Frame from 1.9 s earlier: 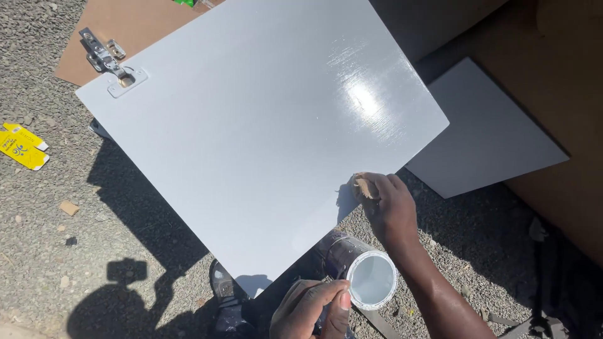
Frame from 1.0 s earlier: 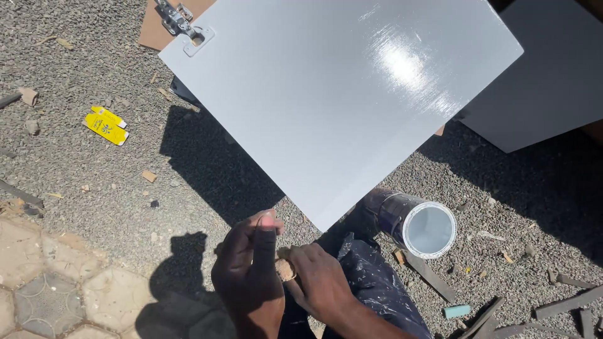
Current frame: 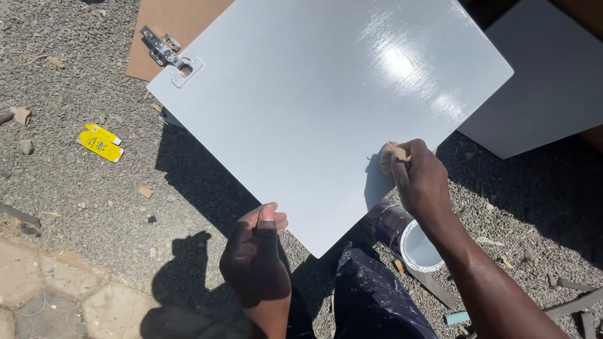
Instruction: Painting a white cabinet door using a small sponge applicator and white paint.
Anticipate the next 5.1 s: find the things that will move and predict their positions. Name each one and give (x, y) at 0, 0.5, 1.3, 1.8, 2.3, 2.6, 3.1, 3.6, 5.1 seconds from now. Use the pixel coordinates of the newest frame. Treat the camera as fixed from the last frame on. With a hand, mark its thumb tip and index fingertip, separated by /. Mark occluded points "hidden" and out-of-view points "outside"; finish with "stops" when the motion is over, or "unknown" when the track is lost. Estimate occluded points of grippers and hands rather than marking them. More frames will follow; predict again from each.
small round sponge applicator: (392, 157) (373, 154) (419, 239) (443, 283) (436, 240) (430, 234) (427, 246) (424, 255) (380, 136)
left hand: (267, 216)/(275, 209) (294, 224)/(299, 222) (307, 242)/(317, 248) (424, 316)/(418, 302) (449, 295)/(434, 276) (444, 287)/(428, 271) (435, 283)/(422, 268) (431, 285)/(419, 269) (285, 265)/(286, 251)
right hand: (393, 161)/(396, 157) (376, 162)/(375, 144) (277, 259)/(285, 259) (450, 285)/(445, 277) (435, 239)/(437, 235) (432, 239)/(433, 233) (441, 247)/(433, 245) (432, 241)/(428, 252) (382, 144)/(383, 136)

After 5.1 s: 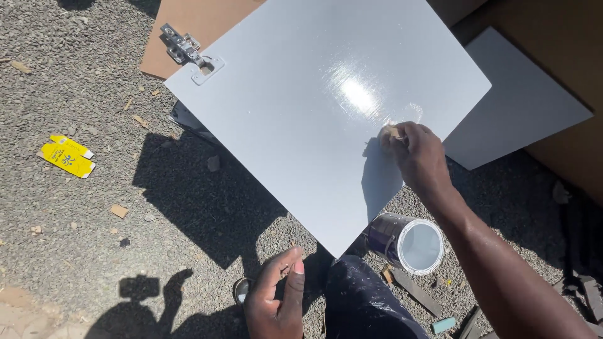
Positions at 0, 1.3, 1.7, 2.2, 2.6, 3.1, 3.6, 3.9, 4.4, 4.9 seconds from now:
small round sponge applicator: (389, 137) (416, 156) (452, 120) (387, 166) (465, 95) (449, 193) (438, 264) (421, 251) (425, 254) (415, 268)
left hand: (300, 271)/(299, 256) (308, 202)/(298, 192) (315, 178)/(302, 171) (333, 200)/(326, 193) (285, 216)/(281, 206) (385, 298)/(379, 290) (439, 330)/(426, 307) (438, 325)/(431, 301) (450, 316)/(446, 293) (450, 303)/(441, 283)
right hand: (392, 145)/(391, 138) (417, 160)/(417, 148) (456, 117)/(451, 117) (392, 174)/(390, 156) (481, 88)/(478, 91) (340, 271)/(340, 267) (438, 269)/(439, 263) (417, 254)/(416, 250) (424, 252)/(420, 258) (426, 270)/(423, 269)

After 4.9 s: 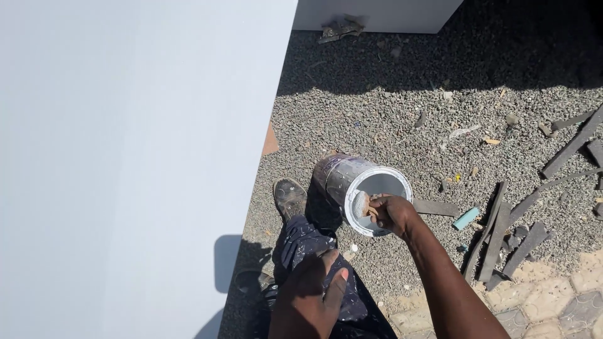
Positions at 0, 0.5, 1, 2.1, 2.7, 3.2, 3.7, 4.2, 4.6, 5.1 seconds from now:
small round sponge applicator: (365, 205) (367, 213) (370, 215) (175, 147) (198, 210) (209, 117) (200, 173) (184, 181) (193, 181) (165, 192)
left hand: (343, 278)/(334, 257) (339, 277)/(331, 258) (342, 279)/(334, 260) outside/(166, 329) (212, 332)/(195, 331) (36, 302)/(51, 283) (44, 315)/(51, 294) (14, 272)/(31, 249) (47, 306)/(50, 290) (8, 320)/(17, 300)
right hand: (375, 203)/(374, 202) (370, 201)/(365, 209) (370, 201)/(367, 207) (178, 165)/(178, 147) (207, 221)/(195, 200) (209, 122)/(219, 116) (208, 178)/(194, 158) (183, 186)/(192, 174) (201, 183)/(195, 169) (168, 197)/(171, 182)

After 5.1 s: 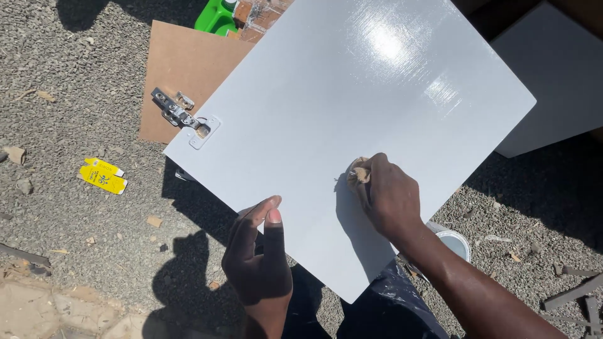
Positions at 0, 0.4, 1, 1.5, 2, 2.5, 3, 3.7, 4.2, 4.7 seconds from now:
small round sponge applicator: (359, 173) (363, 148) (323, 179) (369, 276) (439, 267) (429, 245) (435, 246) (420, 266) (427, 268) (435, 258)
left hand: (274, 218)/(275, 205) (305, 230)/(307, 224) (307, 232)/(309, 221) outside outside/(438, 326) (443, 334)/(435, 322) (448, 329)/(437, 317) (446, 328)/(434, 316) (445, 327)/(437, 313) (376, 300)/(378, 289)
right hand: (362, 178)/(369, 168) (368, 155)/(373, 144) (325, 183)/(335, 180) (381, 293)/(381, 290) (440, 270)/(448, 267) (430, 244)/(430, 246) (443, 246)/(433, 250) (429, 255)/(424, 263) (430, 253)/(425, 263) (452, 252)/(430, 238)

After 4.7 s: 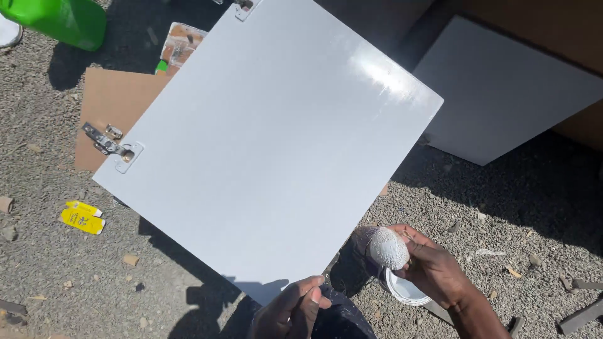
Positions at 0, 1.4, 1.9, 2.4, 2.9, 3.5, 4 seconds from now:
small round sponge applicator: (388, 249) (354, 56) (359, 49) (364, 42) (237, 209) (231, 188) (349, 49)
left hand: (313, 296)/(318, 284) (125, 235)/(131, 233) (136, 189)/(151, 182) (120, 227)/(126, 218) (144, 207)/(155, 201) (130, 224)/(137, 216) (153, 269)/(145, 247)
right hand: (403, 240)/(383, 229) (356, 58)/(359, 56) (225, 264)/(225, 241) (365, 39)/(369, 41) (243, 213)/(241, 200) (234, 185)/(244, 182) (346, 49)/(355, 45)

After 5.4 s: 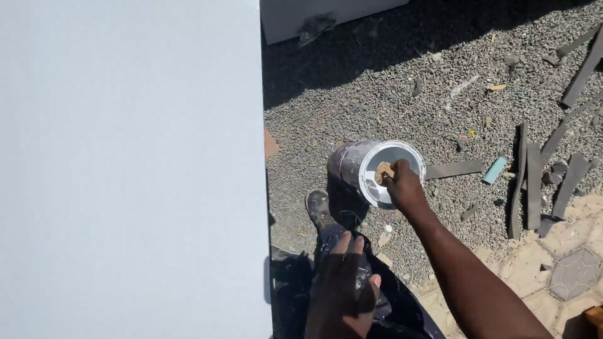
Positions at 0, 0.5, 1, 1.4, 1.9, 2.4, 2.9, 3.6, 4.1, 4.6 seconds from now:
small round sponge applicator: (384, 173) (378, 159) (379, 171) (375, 181) (377, 182) (379, 185) (137, 182) (88, 150) (105, 53) (138, 336)
left hand: (376, 284)/(361, 244) (393, 240)/(375, 222) (391, 237)/(376, 223) (385, 245)/(372, 225) (382, 254)/(370, 228) (327, 264)/(328, 256) (40, 310)/(50, 303) (27, 282)/outside (46, 283)/(51, 287) (28, 250)/(48, 265)
right hand: (384, 180)/(394, 170) (375, 159)/(378, 161) (389, 161)/(382, 169) (382, 170)/(381, 179) (375, 168)/(375, 178) (384, 171)/(369, 175) (129, 171)/(132, 167) (107, 161)/(91, 155) (106, 65)/(110, 58) (145, 325)/(131, 318)

